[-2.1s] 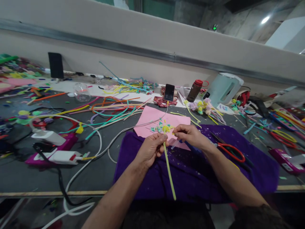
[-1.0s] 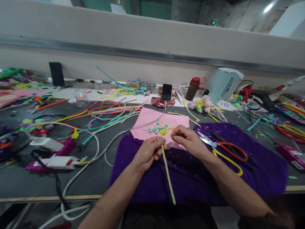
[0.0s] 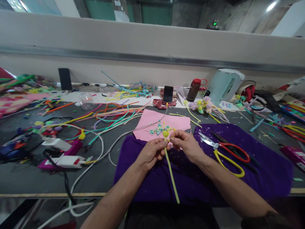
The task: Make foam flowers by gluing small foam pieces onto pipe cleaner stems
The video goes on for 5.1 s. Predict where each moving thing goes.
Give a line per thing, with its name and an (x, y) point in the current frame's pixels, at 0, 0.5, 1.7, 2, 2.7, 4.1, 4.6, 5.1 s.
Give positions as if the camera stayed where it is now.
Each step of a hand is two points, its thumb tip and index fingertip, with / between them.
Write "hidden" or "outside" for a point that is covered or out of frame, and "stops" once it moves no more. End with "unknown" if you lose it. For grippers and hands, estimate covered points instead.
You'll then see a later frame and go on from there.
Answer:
yellow flower on pipe cleaner stem: (170, 167) (169, 163) (164, 172) (162, 175) (148, 172) (149, 174) (150, 170) (148, 173)
left hand: (168, 142)/(169, 145) (169, 141)/(168, 147) (169, 144)/(167, 151) (169, 145)/(167, 153) (172, 151)/(172, 156) (172, 154)/(172, 159) (170, 145)/(171, 151) (170, 147)/(170, 154)
right hand: (171, 139)/(171, 140) (170, 140)/(170, 142) (174, 139)/(172, 141) (173, 146)/(170, 147) (178, 142)/(177, 144) (178, 148)/(176, 149) (183, 133)/(177, 132) (178, 137)/(174, 137)

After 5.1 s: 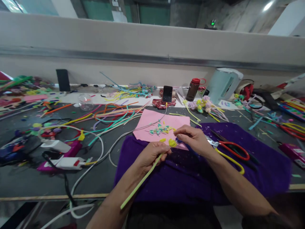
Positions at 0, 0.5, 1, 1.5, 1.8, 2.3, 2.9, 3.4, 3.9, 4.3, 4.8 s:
yellow flower on pipe cleaner stem: (149, 172) (148, 173) (147, 173) (151, 170) (163, 163) (176, 170) (176, 166) (173, 163) (182, 166) (182, 167) (183, 168)
left hand: (170, 147)/(171, 153) (174, 154)/(173, 160) (173, 154)/(173, 159) (170, 144)/(171, 149) (167, 139)/(170, 143) (169, 141)/(171, 140) (169, 142)/(167, 144) (169, 143)/(167, 144) (162, 136)/(161, 137) (164, 138)/(161, 139) (163, 137)/(161, 141)
right hand: (178, 137)/(174, 136) (175, 146)/(173, 149) (175, 146)/(174, 150) (182, 130)/(178, 132) (168, 149)/(169, 155) (170, 148)/(172, 153) (171, 148)/(175, 155) (169, 145)/(171, 149) (171, 143)/(174, 147) (170, 145)/(174, 149) (171, 145)/(174, 150)

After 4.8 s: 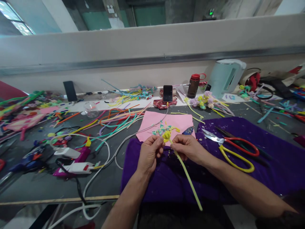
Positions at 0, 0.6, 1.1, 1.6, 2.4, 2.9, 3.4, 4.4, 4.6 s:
yellow flower on pipe cleaner stem: (185, 169) (185, 168) (177, 166) (175, 161) stops
left hand: (163, 138)/(162, 142) (170, 143)/(170, 144) (169, 143)/(167, 146) (168, 141)/(169, 144) (170, 142)/(170, 145) (167, 140)/(167, 144) (169, 142)/(169, 146) (169, 141)/(169, 147) (167, 140)/(168, 144)
right hand: (172, 146)/(175, 150) (171, 145)/(174, 153) (169, 148)/(171, 153) (173, 140)/(171, 144) (173, 143)/(167, 143) (174, 144)/(167, 143) (174, 144)/(168, 143) (175, 146)/(169, 143) (174, 145)/(169, 146)

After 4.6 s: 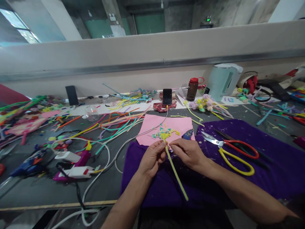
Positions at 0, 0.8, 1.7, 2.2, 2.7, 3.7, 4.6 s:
yellow flower on pipe cleaner stem: (173, 165) (175, 169) (159, 161) (162, 163) (166, 163) (169, 165) (167, 167)
left hand: (167, 143)/(168, 147) (169, 146)/(169, 148) (155, 138)/(156, 140) (158, 140)/(159, 140) (161, 142)/(161, 141) (164, 142)/(165, 147) (169, 145)/(168, 151)
right hand: (173, 148)/(169, 149) (169, 152)/(174, 159) (176, 131)/(178, 130) (174, 128)/(172, 129) (169, 139)/(168, 139) (167, 142)/(168, 144) (169, 137)/(171, 141)

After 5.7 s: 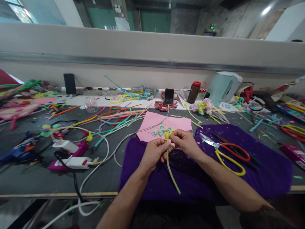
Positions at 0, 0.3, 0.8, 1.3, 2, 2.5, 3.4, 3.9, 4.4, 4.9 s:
blue hot glue gun: (186, 141) (186, 141) (186, 141) (186, 141) (186, 141) (186, 141) (194, 132) (188, 140) (184, 143) (184, 143)
left hand: (172, 142)/(170, 148) (169, 141)/(169, 148) (166, 139)/(166, 147) (167, 139)/(167, 146) (167, 139)/(166, 147) (166, 137)/(165, 145) stops
right hand: (171, 137)/(172, 141) (173, 133)/(171, 140) (171, 139)/(170, 143) (169, 142)/(169, 145) (171, 141)/(173, 143) (185, 131)/(186, 135) (199, 137)/(188, 137) (188, 149)/(187, 160) (184, 150)/(189, 160) (183, 150)/(189, 160)

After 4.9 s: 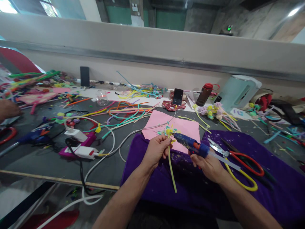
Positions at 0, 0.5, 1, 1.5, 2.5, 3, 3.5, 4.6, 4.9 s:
yellow flower on pipe cleaner stem: (170, 162) (170, 161) (170, 161) (170, 162) (169, 160) (171, 159) (173, 168) (162, 174) (162, 175)
blue hot glue gun: (193, 146) (193, 146) (192, 148) (192, 147) (194, 138) (197, 135) (191, 139) stops
left hand: (173, 138)/(171, 144) (173, 138)/(171, 144) (173, 138)/(171, 145) (173, 138)/(170, 144) (171, 137)/(170, 145) (173, 137)/(171, 145) (179, 143)/(177, 152) (186, 157)/(181, 161) (186, 158)/(181, 162)
right hand: (191, 154)/(196, 165) (191, 155)/(196, 164) (190, 156)/(194, 162) (190, 156)/(195, 163) (194, 144)/(199, 138) (197, 141)/(201, 136) (190, 148)/(189, 144) (194, 150)/(190, 150) (193, 153)/(189, 152)

